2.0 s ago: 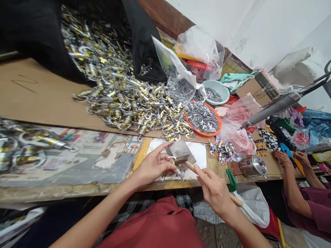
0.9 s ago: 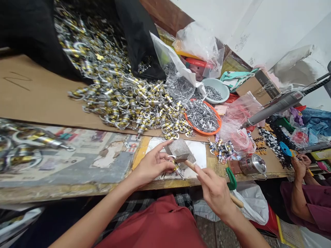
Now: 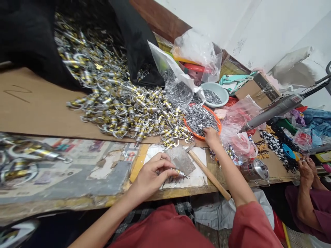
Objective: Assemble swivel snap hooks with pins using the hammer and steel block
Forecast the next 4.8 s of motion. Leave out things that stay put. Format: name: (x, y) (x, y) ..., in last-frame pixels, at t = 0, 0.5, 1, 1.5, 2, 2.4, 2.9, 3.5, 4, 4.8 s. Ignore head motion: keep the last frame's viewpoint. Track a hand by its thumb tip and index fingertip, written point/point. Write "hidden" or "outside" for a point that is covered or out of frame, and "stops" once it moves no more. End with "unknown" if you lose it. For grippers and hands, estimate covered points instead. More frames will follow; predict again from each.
left hand: (176, 170)/(176, 172) (176, 170)/(179, 171) (176, 170)/(179, 166) (175, 173)/(181, 171) (175, 176)/(180, 177) (178, 175)/(179, 178) (177, 177)/(174, 157) (175, 171)/(172, 150) stops
right hand: (206, 133)/(202, 132) (204, 131)/(204, 132) (200, 136)/(200, 138) (183, 171)/(185, 174) (184, 177)/(183, 177) (189, 186)/(180, 185) (179, 178)/(177, 176) (203, 130)/(202, 132) (186, 158)/(185, 160) (175, 168)/(172, 168)

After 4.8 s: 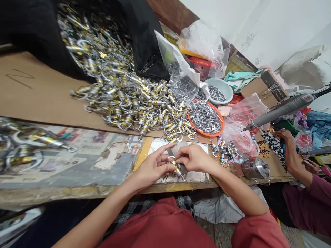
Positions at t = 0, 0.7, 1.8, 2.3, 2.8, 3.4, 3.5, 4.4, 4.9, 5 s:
wooden-handled hammer: (209, 169) (206, 164) (205, 182) (208, 162) stops
left hand: (179, 166)/(175, 146) (178, 166)/(175, 146) (179, 166)/(176, 144) (177, 166)/(175, 167) (178, 167)/(180, 167) (179, 169)/(185, 159) (179, 170)/(185, 168) (179, 168)/(182, 171) stops
right hand: (178, 162)/(176, 162) (204, 162)/(204, 158) (209, 184)/(200, 171) (204, 153)/(200, 148) (210, 127)/(206, 125) (187, 166)/(180, 169) (187, 167)/(180, 170) (192, 177)/(182, 174) (191, 178)/(181, 175) (189, 176)/(181, 173)

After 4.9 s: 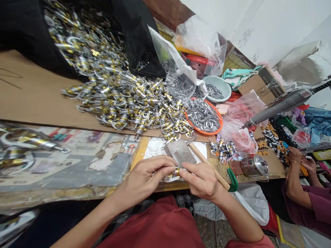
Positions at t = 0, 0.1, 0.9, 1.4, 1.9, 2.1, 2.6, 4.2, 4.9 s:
left hand: (174, 168)/(178, 172) (174, 167)/(178, 171) (179, 169)/(175, 145) (176, 168)/(171, 141) (177, 168)/(172, 142) stops
right hand: (189, 176)/(179, 174) (187, 174)/(178, 172) (204, 129)/(200, 128) (188, 145)/(185, 146) (173, 162)/(167, 160) (190, 151)/(186, 147) (205, 163)/(205, 153) (207, 165)/(206, 155) (207, 164)/(205, 156)

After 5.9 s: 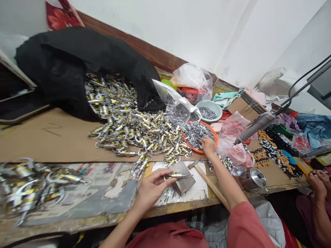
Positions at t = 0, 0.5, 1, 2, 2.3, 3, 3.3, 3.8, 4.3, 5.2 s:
silver and gold swivel snap hook: (175, 176) (174, 174) (172, 178) (175, 184) stops
left hand: (173, 178)/(171, 172) (173, 176)/(167, 158) (174, 180)/(169, 162) (175, 183)/(175, 185) (175, 180)/(174, 174) (176, 183)/(171, 164) stops
right hand: (200, 140)/(199, 142) (180, 172)/(176, 172) (177, 179)/(181, 174) (183, 192)/(174, 192) (177, 189)/(175, 186) (203, 148)/(200, 147) (204, 149)/(199, 145) (191, 163)/(187, 163) (179, 179)/(175, 181) (201, 178)/(201, 168)

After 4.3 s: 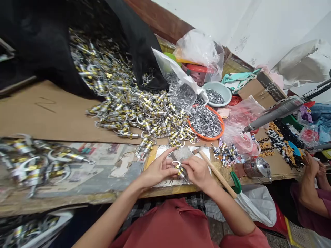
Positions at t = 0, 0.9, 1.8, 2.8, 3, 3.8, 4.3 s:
wooden-handled hammer: (214, 169) (213, 168) (207, 178) (213, 169) stops
left hand: (181, 170)/(177, 148) (181, 170)/(177, 148) (181, 170)/(176, 148) (180, 167)/(182, 168) (180, 168)/(183, 168) (180, 169)/(181, 166) (180, 170)/(180, 171)
right hand: (184, 164)/(180, 166) (206, 163)/(205, 155) (204, 178)/(199, 165) (208, 127)/(205, 128) (205, 129)/(202, 128) (183, 178)/(183, 171) (190, 180)/(180, 178)

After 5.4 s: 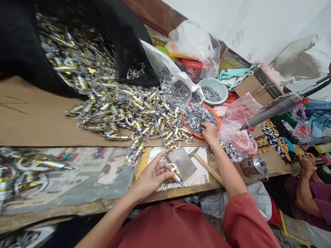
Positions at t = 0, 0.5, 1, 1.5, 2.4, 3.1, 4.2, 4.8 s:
wooden-handled hammer: (209, 169) (209, 169) (209, 169) (209, 171) (205, 182) (212, 174) stops
left hand: (176, 172)/(170, 150) (176, 172)/(171, 151) (176, 173)/(171, 151) (176, 173)/(171, 151) (177, 172)/(170, 150) (178, 172)/(177, 174) (176, 173)/(179, 171) (179, 174)/(178, 170)
right hand: (203, 129)/(200, 126) (185, 159)/(182, 161) (182, 172)/(175, 172) (202, 165)/(200, 157) (202, 180)/(196, 166) (198, 126)/(198, 123) (181, 176)/(178, 171) (186, 177)/(179, 177)

